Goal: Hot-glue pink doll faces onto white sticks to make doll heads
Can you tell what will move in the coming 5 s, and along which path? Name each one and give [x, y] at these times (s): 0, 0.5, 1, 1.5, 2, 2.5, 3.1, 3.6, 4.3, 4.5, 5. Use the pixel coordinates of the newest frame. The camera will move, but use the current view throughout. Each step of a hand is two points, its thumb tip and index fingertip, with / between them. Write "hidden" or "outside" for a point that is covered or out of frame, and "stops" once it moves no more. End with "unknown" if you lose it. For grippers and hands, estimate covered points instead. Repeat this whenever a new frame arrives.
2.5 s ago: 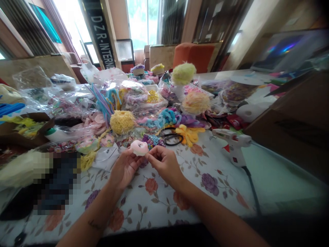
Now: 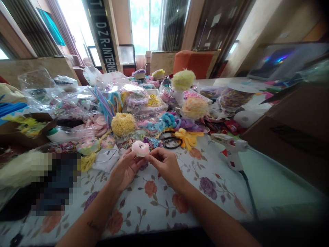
pink doll face: [140, 148] [138, 149] [138, 149] [137, 150] [128, 144] [139, 148] [132, 144] [124, 139] [115, 141] [117, 141] [118, 142]
black-handled scissors: [169, 140] [169, 140] [169, 140] [169, 140] [169, 140] [165, 141] [205, 107] [153, 183] [126, 192] [129, 192] [134, 190]
thin white stick: hidden hidden hidden hidden [146, 162] [144, 176] [144, 163] [142, 155] [144, 154] stops
left hand: [136, 150]/[139, 141] [136, 151]/[137, 144] [139, 152]/[134, 145] [141, 154]/[131, 146] [127, 146]/[125, 142] [133, 149]/[137, 147] [129, 146]/[131, 143] [120, 143]/[123, 137] [118, 147]/[107, 139] [119, 147]/[110, 140] [123, 148]/[110, 141]
right hand: [146, 155]/[149, 159] [145, 156]/[147, 160] [144, 158]/[146, 162] [144, 157]/[150, 164] [168, 140]/[165, 140] [169, 141]/[167, 142] [197, 123]/[196, 122] [151, 176]/[159, 179] [132, 190]/[137, 210] [134, 190]/[139, 212] [135, 187]/[138, 208]

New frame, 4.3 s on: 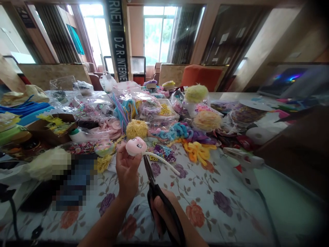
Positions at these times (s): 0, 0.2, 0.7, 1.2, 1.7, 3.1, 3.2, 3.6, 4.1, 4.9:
pink doll face: [136, 146] [137, 146] [139, 147] [144, 148] [143, 149] [144, 148] [142, 147] [139, 146] [150, 152] [152, 153]
black-handled scissors: [157, 196] [159, 196] [161, 195] [170, 199] [168, 195] [198, 165] stops
thin white stick: [163, 161] [164, 163] [165, 161] [160, 164] [163, 169] [154, 160] [152, 159] [157, 163] hidden hidden
left hand: [140, 152]/[129, 144] [141, 153]/[130, 145] [144, 154]/[131, 146] [149, 155]/[137, 146] [148, 154]/[137, 147] [143, 151]/[139, 146] [141, 150]/[138, 145] [136, 147]/[139, 144] [148, 156]/[149, 147] [151, 158]/[150, 148]
right hand: [155, 195]/[156, 216] [156, 195]/[157, 219] [157, 193]/[156, 216] [162, 179]/[161, 211] [158, 173]/[159, 200] [155, 165]/[155, 162] [156, 164]/[155, 167] [159, 162]/[163, 165] [154, 162]/[153, 154] [156, 161]/[154, 155]

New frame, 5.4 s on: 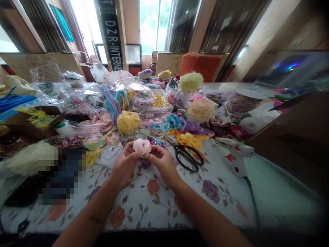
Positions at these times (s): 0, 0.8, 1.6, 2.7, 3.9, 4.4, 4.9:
left hand: [141, 150]/[140, 142] [144, 152]/[142, 142] [133, 147]/[139, 144] [137, 154]/[145, 146] [146, 159]/[139, 145] [147, 158]/[139, 142] [146, 157]/[138, 141]
right hand: [145, 153]/[145, 148] [145, 153]/[148, 152] [153, 145]/[152, 146] [157, 144]/[153, 143] [148, 155]/[151, 137] [147, 158]/[150, 137] [146, 157]/[150, 138]

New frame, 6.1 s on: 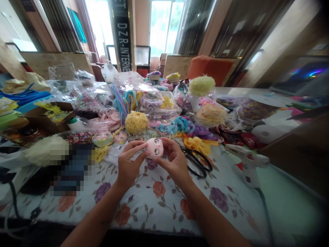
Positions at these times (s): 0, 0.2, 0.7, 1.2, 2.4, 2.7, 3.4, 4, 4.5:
pink doll face: [155, 148] [153, 149] [150, 151] [164, 142] [155, 147] [155, 148] [154, 150] [170, 140] [167, 141]
left hand: [148, 151]/[148, 144] [147, 150]/[147, 146] [141, 147]/[143, 150] [126, 143]/[130, 150] [146, 149]/[147, 147] [145, 148]/[146, 148] [135, 140]/[134, 147] [137, 143]/[135, 143] [138, 144]/[138, 142]
right hand: [153, 157]/[161, 138] [152, 158]/[160, 140] [148, 158]/[157, 145] [163, 146]/[170, 139] [155, 156]/[162, 141] [155, 157]/[161, 142] [154, 158]/[160, 142] [173, 141]/[175, 136] [171, 142]/[171, 138]

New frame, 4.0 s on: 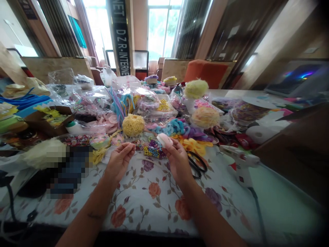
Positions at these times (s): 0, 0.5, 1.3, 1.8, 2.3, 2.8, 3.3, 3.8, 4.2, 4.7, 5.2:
pink doll face: [165, 141] [162, 143] [155, 148] [157, 146] [155, 146] [157, 144] [156, 146] stops
left hand: [132, 145]/[131, 145] [134, 146]/[134, 144] [131, 145]/[128, 148] [120, 138]/[119, 150] [132, 146]/[130, 147] [134, 150]/[135, 154] [133, 148]/[134, 152] [121, 137]/[122, 146] [84, 233]/[94, 236] [90, 198]/[86, 217] [136, 152]/[134, 153]
right hand: [167, 143]/[169, 138] [165, 144]/[166, 140] [156, 150]/[158, 143] [159, 148]/[160, 142] [157, 147]/[159, 141] [159, 146]/[160, 141] [158, 147]/[159, 142] [158, 147]/[159, 142] [157, 147]/[158, 142] stops

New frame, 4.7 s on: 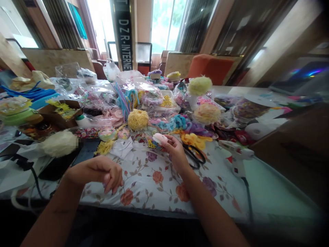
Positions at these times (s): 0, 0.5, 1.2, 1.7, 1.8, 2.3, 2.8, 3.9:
left hand: [110, 177]/[107, 192] [144, 143]/[142, 145] [141, 137]/[138, 151] [147, 142]/[147, 141] [146, 142]/[146, 141] [145, 142]/[145, 144] [137, 137]/[138, 147] [144, 141]/[146, 144]
right hand: [162, 141]/[163, 136] [162, 141]/[161, 137] [156, 149]/[161, 135] [154, 150]/[160, 135] [154, 150]/[160, 135] [155, 150]/[159, 137] [157, 149]/[164, 135] [153, 151]/[163, 138]

